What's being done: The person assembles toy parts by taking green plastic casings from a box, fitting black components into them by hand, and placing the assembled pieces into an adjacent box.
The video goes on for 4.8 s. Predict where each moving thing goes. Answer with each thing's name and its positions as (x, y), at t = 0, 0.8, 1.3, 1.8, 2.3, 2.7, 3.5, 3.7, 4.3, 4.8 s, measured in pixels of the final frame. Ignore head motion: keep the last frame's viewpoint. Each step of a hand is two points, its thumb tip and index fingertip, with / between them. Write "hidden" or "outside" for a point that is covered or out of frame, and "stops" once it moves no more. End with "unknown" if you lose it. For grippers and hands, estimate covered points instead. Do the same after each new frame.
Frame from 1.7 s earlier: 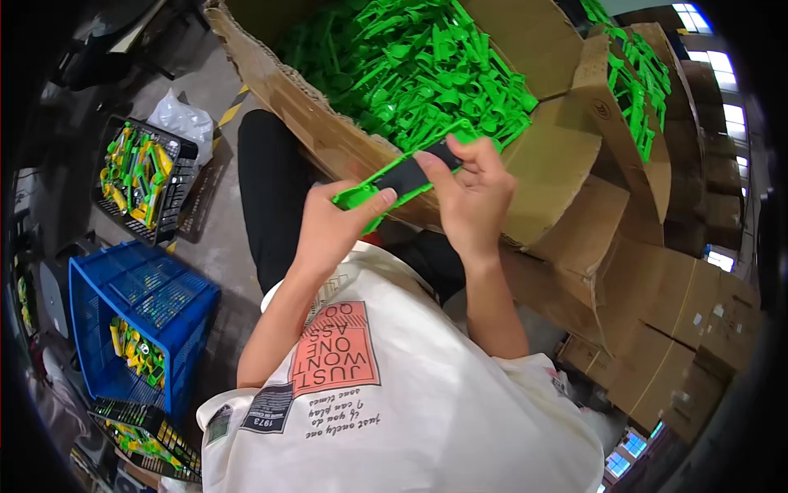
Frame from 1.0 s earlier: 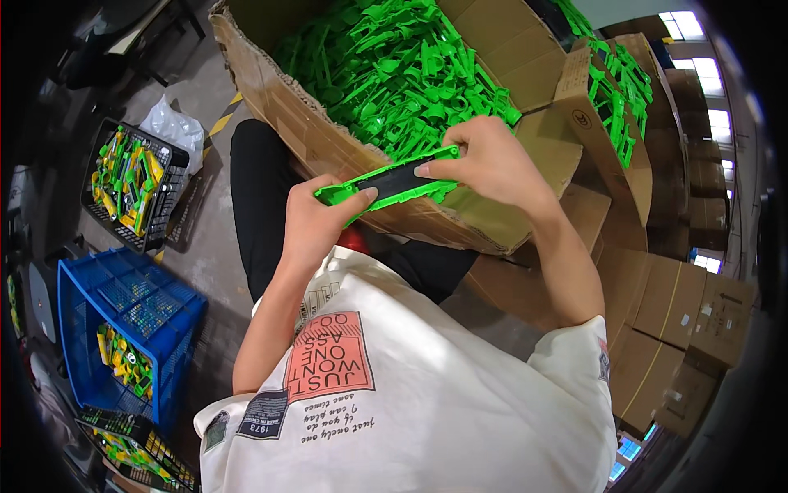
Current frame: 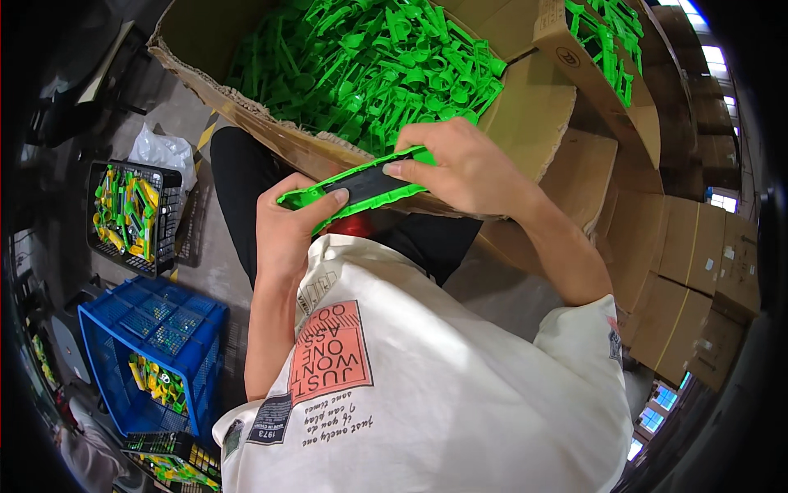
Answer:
green plastic casing: (359, 187) (612, 69) hidden hidden hidden hidden hidden hidden hidden hidden
stack of black panels: hidden hidden hidden outside outside outside outside outside outside (203, 190)
left hand: (340, 196)/(329, 201) (280, 190)/(292, 197) (306, 33)/(303, 66) outside outside outside outside outside outside (237, 153)/(248, 143)
right hand: (394, 173)/(406, 157) (613, 85)/(612, 91) (521, 95)/(526, 109) (521, 92)/(526, 112) (524, 102)/(530, 112) (527, 109)/(535, 114) (532, 111)/(539, 114) (533, 110)/(540, 113) (533, 107)/(534, 116) (474, 92)/(474, 81)

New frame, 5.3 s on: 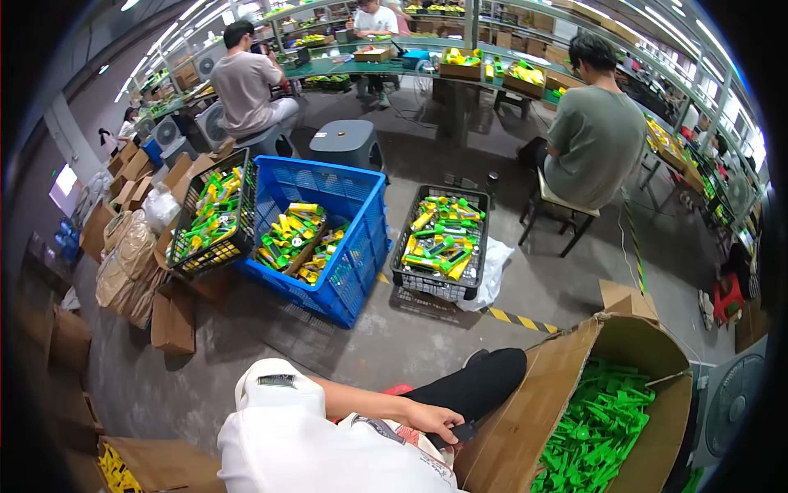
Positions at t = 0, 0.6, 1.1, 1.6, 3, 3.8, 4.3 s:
stack of black panels: (456, 434) (447, 433) (445, 430) (439, 421) (533, 451) (499, 453) (491, 443)
black rectangular panel: hidden hidden hidden hidden (533, 452) (530, 486) (521, 485)
left hand: (457, 442)/(462, 440) (447, 446)/(457, 441) (454, 438)/(461, 432) (446, 433)/(453, 428) (539, 450)/(539, 440) (495, 467)/(499, 459) (491, 459)/(492, 446)
right hand: (539, 451)/(553, 442) (527, 438)/(536, 428) (534, 432)/(541, 424) (535, 433)/(540, 427) (523, 464)/(525, 469) (526, 492)/outside (525, 491)/outside

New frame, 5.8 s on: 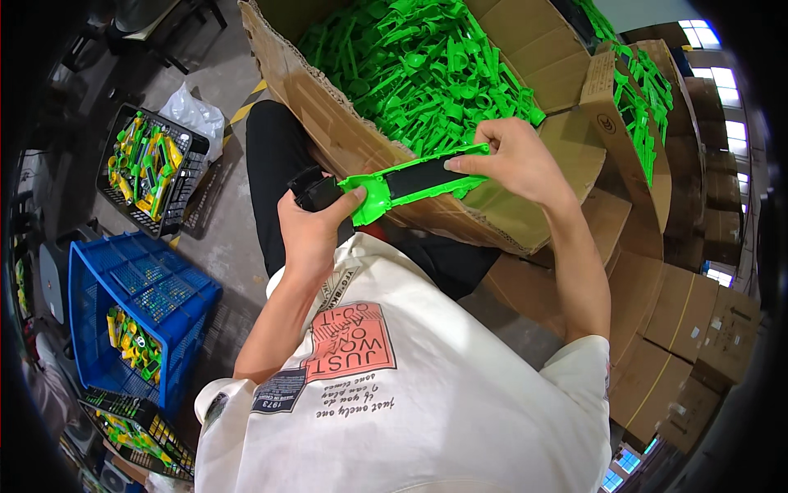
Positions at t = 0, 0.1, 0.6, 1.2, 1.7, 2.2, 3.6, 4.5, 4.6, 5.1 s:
stack of black panels: (318, 195) (318, 195) (302, 192) (322, 216) (331, 216) (315, 244) (335, 173) (313, 200) stops
green plastic casing: (412, 182) (414, 183) (416, 199) (656, 116) hidden hidden hidden hidden hidden hidden
black rectangular panel: (426, 176) (427, 177) (429, 196) (652, 120) hidden hidden hidden hidden hidden hidden
black rectangular panel: hidden hidden hidden hidden hidden hidden (358, 171) (437, 177) (440, 183) (425, 175)
left hand: (359, 193)/(338, 185) (361, 195)/(340, 186) (348, 194)/(325, 184) (332, 186)/(334, 190) (333, 203)/(340, 194) (326, 239)/(322, 224) (354, 147)/(351, 139) (352, 191)/(339, 186) (352, 192)/(339, 187) (353, 188)/(342, 193)
right hand: (456, 168)/(484, 157) (452, 170)/(477, 158) (473, 179)/(460, 180) (670, 158)/(650, 143) (608, 103)/(602, 99) (426, 145)/(425, 143) (391, 194)/(395, 189) (458, 165)/(465, 158) (459, 163)/(465, 155) (438, 163)/(459, 150)

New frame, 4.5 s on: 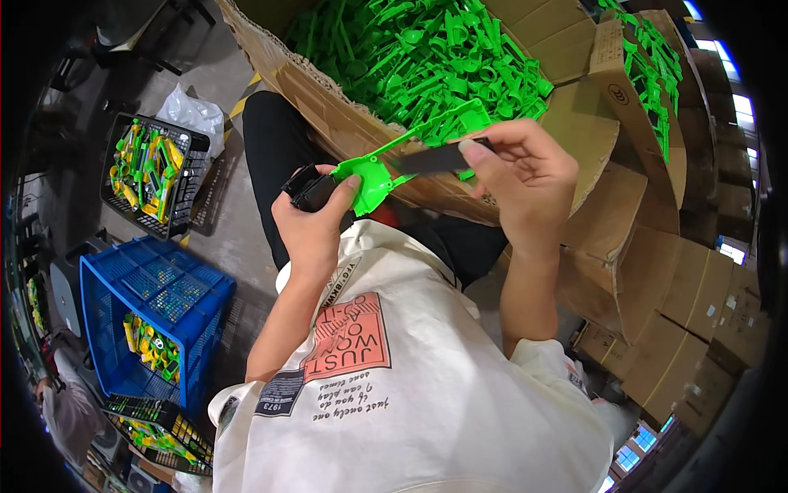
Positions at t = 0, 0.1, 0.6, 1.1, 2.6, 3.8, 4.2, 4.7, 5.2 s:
stack of black panels: (313, 191) (312, 192) (318, 193) (319, 196) (318, 193) (338, 213) (349, 216) (347, 226) (313, 217)
green plastic casing: (412, 154) (408, 156) (413, 163) (413, 163) (421, 169) (528, 92) (657, 89) hidden hidden
black rectangular panel: (441, 158) (444, 165) (429, 156) (427, 155) (431, 164) (534, 95) hidden hidden hidden
left hand: (353, 178)/(339, 174) (352, 179)/(339, 175) (354, 175)/(343, 180) (353, 176)/(342, 186) (356, 178)/(344, 180) (329, 166)/(347, 175) (350, 179)/(363, 187) (356, 220)/(359, 208) (323, 210)/(316, 199)
right hand: (463, 144)/(470, 135) (464, 141)/(470, 132) (442, 143)/(463, 127) (440, 142)/(465, 140) (462, 163)/(487, 159) (595, 111)/(570, 101) (663, 95)/(657, 93) (441, 88)/(440, 88) (385, 112)/(387, 108)

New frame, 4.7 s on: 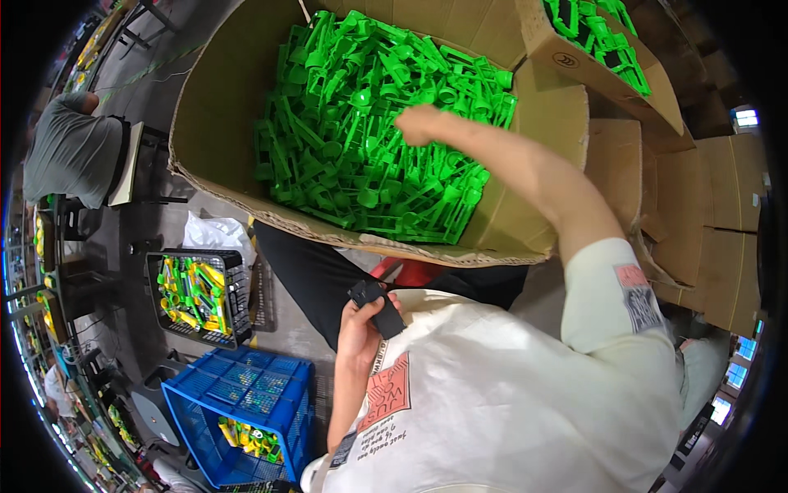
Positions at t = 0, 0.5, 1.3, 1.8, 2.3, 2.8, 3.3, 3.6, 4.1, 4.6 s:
stack of black panels: (377, 308) (345, 312) (330, 316) (342, 302) (339, 298) (337, 296) (334, 298) (330, 301) (326, 301) (320, 306)
green plastic casing: hidden (363, 178) (395, 218) (394, 245) (414, 230) (413, 231) (413, 230) (410, 235) (409, 242) (397, 253)
black rectangular panel: hidden hidden (339, 279) (356, 274) (406, 255) (402, 256) (403, 241) (401, 246) (406, 250) (400, 257)
left hand: (382, 301)/(382, 288) (351, 304)/(342, 295) (321, 284)/(326, 279) (355, 279)/(346, 273) (365, 278)/(358, 280) (369, 277)/(357, 284) (361, 274)/(354, 284) (358, 279)/(351, 290) (356, 281)/(345, 293) (351, 283)/(342, 298)
right hand: (411, 136)/(411, 134) (374, 180)/(375, 175) (373, 292)/(391, 263) (386, 267)/(386, 257) (416, 240)/(428, 220) (410, 242)/(424, 232) (422, 216)/(431, 206) (432, 215)/(446, 183) (431, 233)/(471, 203) (428, 240)/(473, 206)

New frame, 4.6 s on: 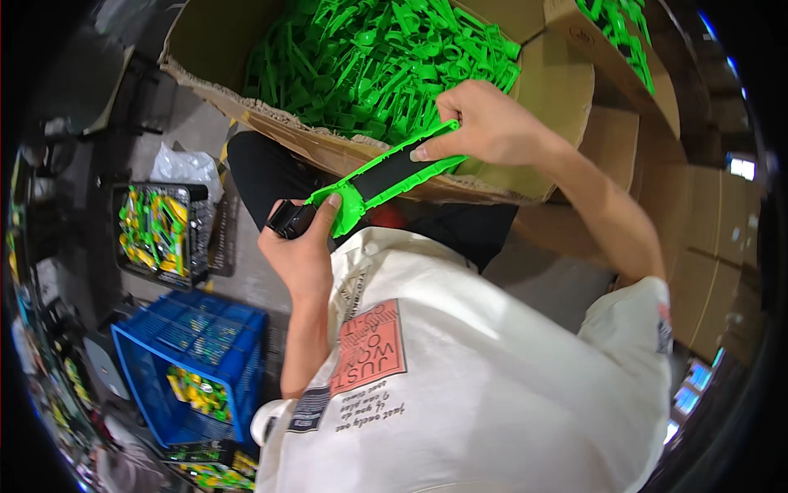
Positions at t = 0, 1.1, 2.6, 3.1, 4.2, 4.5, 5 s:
stack of black panels: (292, 219) (279, 227) (334, 233) (328, 229) (324, 229) (331, 224) (307, 198)
green plastic casing: (384, 176) (381, 187) (627, 44) hidden hidden hidden hidden
left hand: (331, 197)/(318, 213) (323, 206)/(305, 209) (326, 204)/(338, 206) (320, 200)/(332, 204) (337, 224)/(331, 217) (339, 214)/(334, 207) (315, 178)/(315, 181)
right hand: (425, 157)/(478, 129) (422, 170)/(422, 152) (610, 39)/(611, 51) (658, 39)/(661, 47) (370, 137)/(365, 127) (381, 117)/(379, 116) (391, 60)/(386, 55)

